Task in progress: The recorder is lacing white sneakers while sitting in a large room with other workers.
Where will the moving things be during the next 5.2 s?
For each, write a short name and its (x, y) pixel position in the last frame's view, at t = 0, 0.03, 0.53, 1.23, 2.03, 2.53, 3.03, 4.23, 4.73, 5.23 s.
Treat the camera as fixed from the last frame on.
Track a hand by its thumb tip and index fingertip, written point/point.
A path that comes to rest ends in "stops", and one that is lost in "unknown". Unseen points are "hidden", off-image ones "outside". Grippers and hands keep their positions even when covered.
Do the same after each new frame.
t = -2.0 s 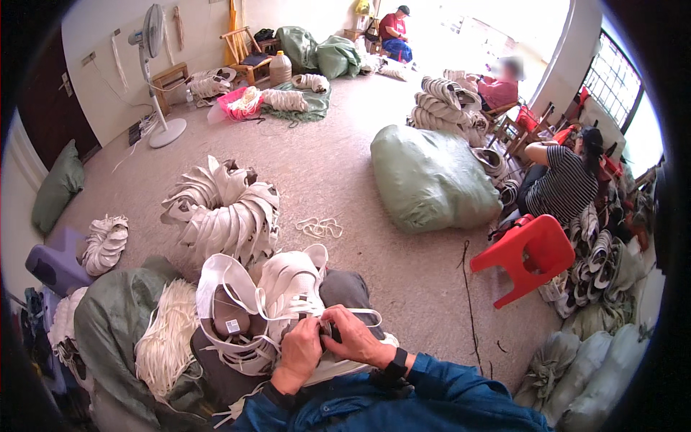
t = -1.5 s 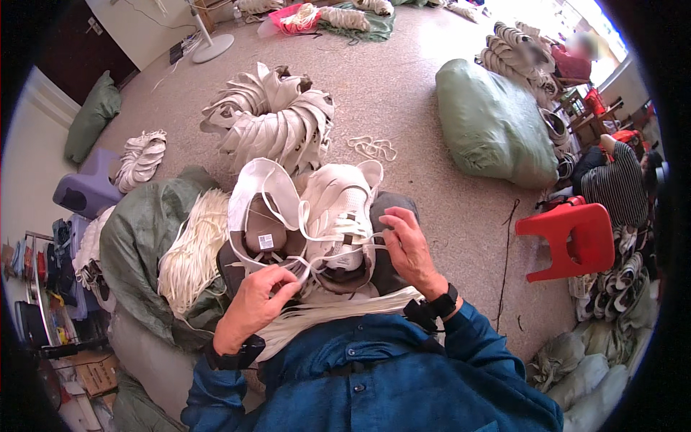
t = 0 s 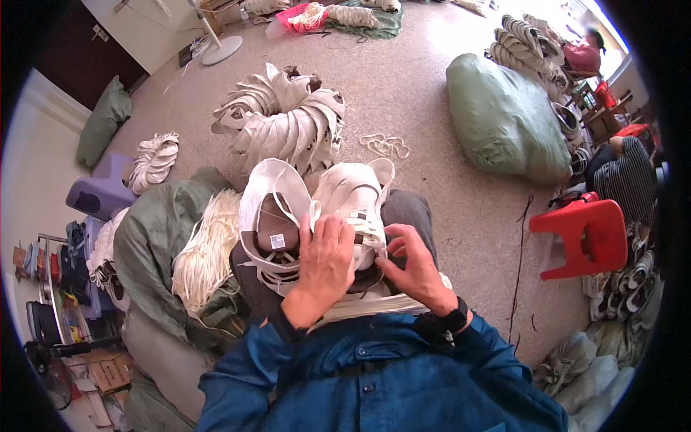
white sneaker upper: (350, 216) (350, 216) (349, 213) (352, 222) (351, 213) (353, 222) (353, 222) (360, 223) (362, 226) (358, 220)
white flat shoelace: (365, 240) (365, 239) (349, 239) (369, 234) (352, 231) (375, 243) (356, 238) (362, 262) (365, 247) (380, 247)
left hand: (349, 255)/(351, 232) (348, 253)/(351, 231) (342, 259)/(357, 241) (327, 237)/(328, 232) (339, 254)/(338, 238) (339, 250)/(335, 242) (334, 236)/(336, 226) (356, 276)/(353, 276) (212, 225)/(229, 220) (362, 258)/(368, 245)
right hand: (382, 260)/(387, 233) (386, 259)/(391, 232) (356, 243)/(352, 229) (448, 219)/(438, 217) (356, 252)/(352, 241) (469, 255)/(473, 253) (393, 248)/(395, 245) (398, 290)/(400, 293) (490, 241)/(481, 265) (516, 222)/(509, 213)

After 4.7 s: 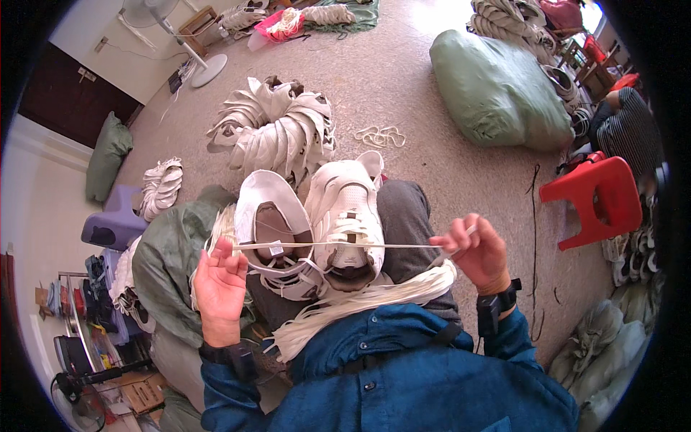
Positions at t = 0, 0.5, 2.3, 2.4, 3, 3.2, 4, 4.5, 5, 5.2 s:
white flat shoelace: (348, 244) (369, 241) (346, 244) (346, 244) (351, 238) (347, 238) (344, 240) (353, 240) (349, 240) (348, 241)
left hand: (207, 243)/(222, 237) (354, 255)/(357, 241) (362, 263)/(365, 257) (361, 260)/(364, 258) (364, 253)/(367, 248) (361, 251)/(364, 247) (320, 287)/(320, 284) (349, 246)/(336, 214) (337, 248)/(327, 223) (342, 246)/(332, 219)
right hand: (480, 219)/(474, 246) (511, 195)/(501, 186) (376, 252)/(378, 249) (374, 253)/(376, 249) (381, 247)/(383, 242) (372, 247)/(372, 241) (370, 248)/(368, 233) (375, 254)/(373, 253) (367, 255)/(369, 251) (365, 258)/(364, 260)

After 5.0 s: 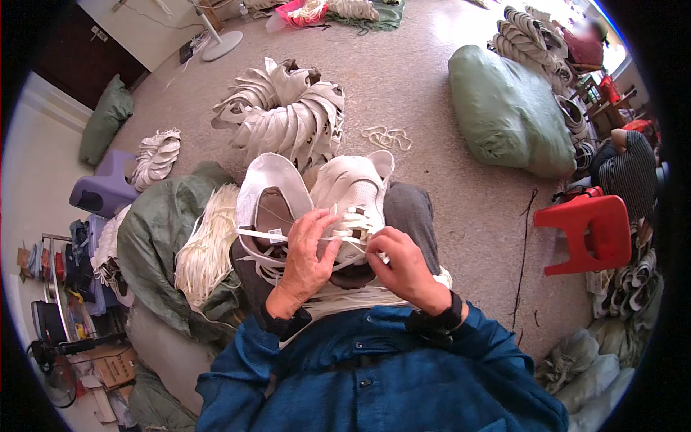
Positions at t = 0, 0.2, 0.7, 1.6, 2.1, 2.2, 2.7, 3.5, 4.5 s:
white flat shoelace: (354, 238) (353, 238) (354, 238) (361, 245) (353, 241) (348, 242) (359, 235) (316, 237) (354, 231)
left hand: (340, 244)/(334, 217) (346, 242)/(340, 214) (337, 244)/(329, 219) (349, 265)/(347, 257) (317, 283)/(317, 275) (301, 294)/(301, 284) (348, 245)/(350, 234) (262, 263)/(265, 246) (331, 245)/(332, 241)
right hand: (370, 255)/(373, 251) (368, 258)/(367, 260) (377, 263)/(377, 254) (370, 264)/(387, 260) (376, 260)/(390, 254) (374, 262)/(387, 254) (386, 259)/(389, 242) (353, 236)/(350, 224) (398, 211)/(386, 185)

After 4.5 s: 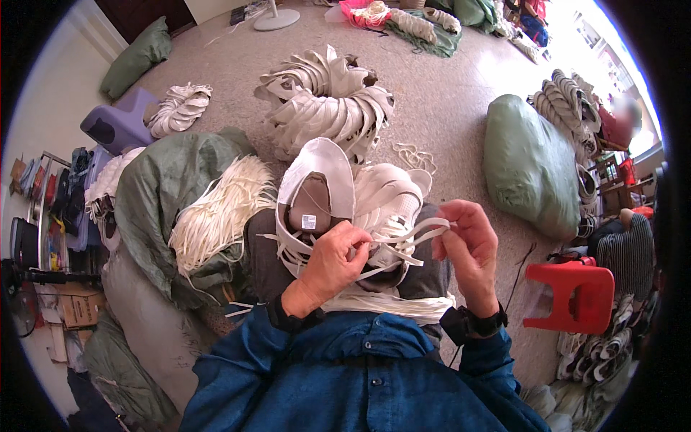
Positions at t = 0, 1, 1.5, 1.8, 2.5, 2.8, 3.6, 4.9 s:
white flat shoelace: (397, 238) (370, 248) (387, 238) (386, 238) (362, 225) (368, 226) (392, 252) (404, 256)
right hand: (446, 231)/(444, 205) (376, 256)/(375, 261) (430, 211)/(420, 207) (399, 208)/(395, 202) (378, 223)/(372, 212) (368, 250)/(377, 247) (435, 291)/(443, 295) (403, 283)/(409, 286)

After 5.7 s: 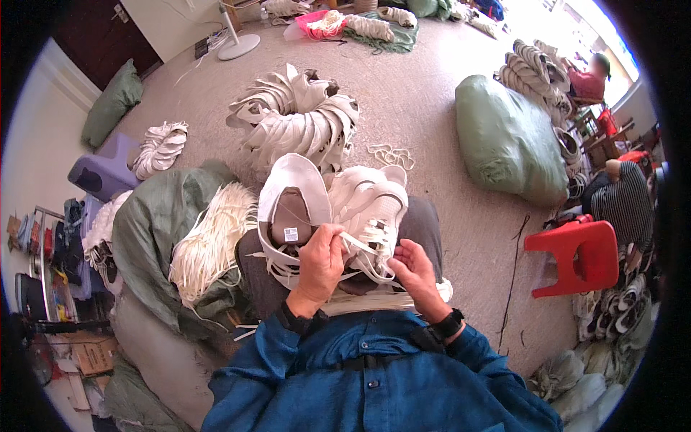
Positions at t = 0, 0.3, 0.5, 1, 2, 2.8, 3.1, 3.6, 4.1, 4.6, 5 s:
white sneaker upper: (369, 225) (376, 242) (374, 227) (297, 212) (302, 207) stops
white flat shoelace: (365, 246) (346, 250) (332, 252) (321, 252) (315, 264) stops
white sneaker upper: hidden (340, 190) (340, 190) (340, 190) (360, 219) (367, 225) stops
white flat shoelace: hidden hidden hidden hidden hidden hidden (381, 286) (365, 273) (354, 303) (355, 289) (404, 287)
left hand: (338, 234)/(340, 229) (322, 245)/(315, 240) (310, 267)/(306, 265) (325, 269)/(325, 253) (307, 202)/(309, 192) (343, 251)/(344, 230) (375, 291)/(376, 276) (266, 282)/(267, 280) (336, 280)/(345, 272) (313, 282)/(318, 274) (291, 321)/(294, 312)
right hand: (390, 259)/(397, 241) (398, 257)/(390, 252) (402, 226)/(387, 222) (361, 207)/(363, 185) (383, 262)/(381, 237) (389, 295)/(390, 289) (392, 284)/(392, 283) (463, 254)/(461, 272) (379, 293)/(367, 290) (395, 291)/(390, 304) (458, 253)/(448, 267)

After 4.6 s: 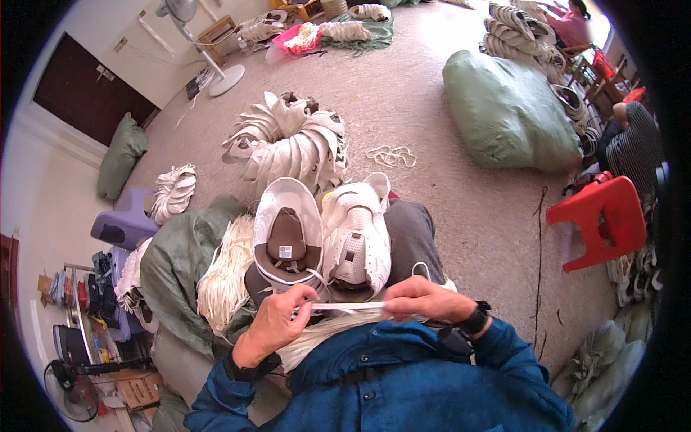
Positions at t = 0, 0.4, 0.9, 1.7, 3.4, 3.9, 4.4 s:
white flat shoelace: (348, 307) (403, 298) (382, 290) (414, 279) (373, 260) (377, 254) (368, 260)
left hand: (308, 304)/(313, 296) (303, 339)/(305, 331) (372, 296)/(383, 282) (375, 268)/(365, 257) (372, 263)/(371, 258) (375, 266)/(374, 260) (357, 277)/(360, 282)
right hand: (386, 305)/(385, 317) (450, 257)/(442, 273) (383, 280)/(369, 279) (435, 232)/(424, 226) (381, 260)/(392, 261) (386, 259)/(388, 251) (381, 252)/(382, 241)

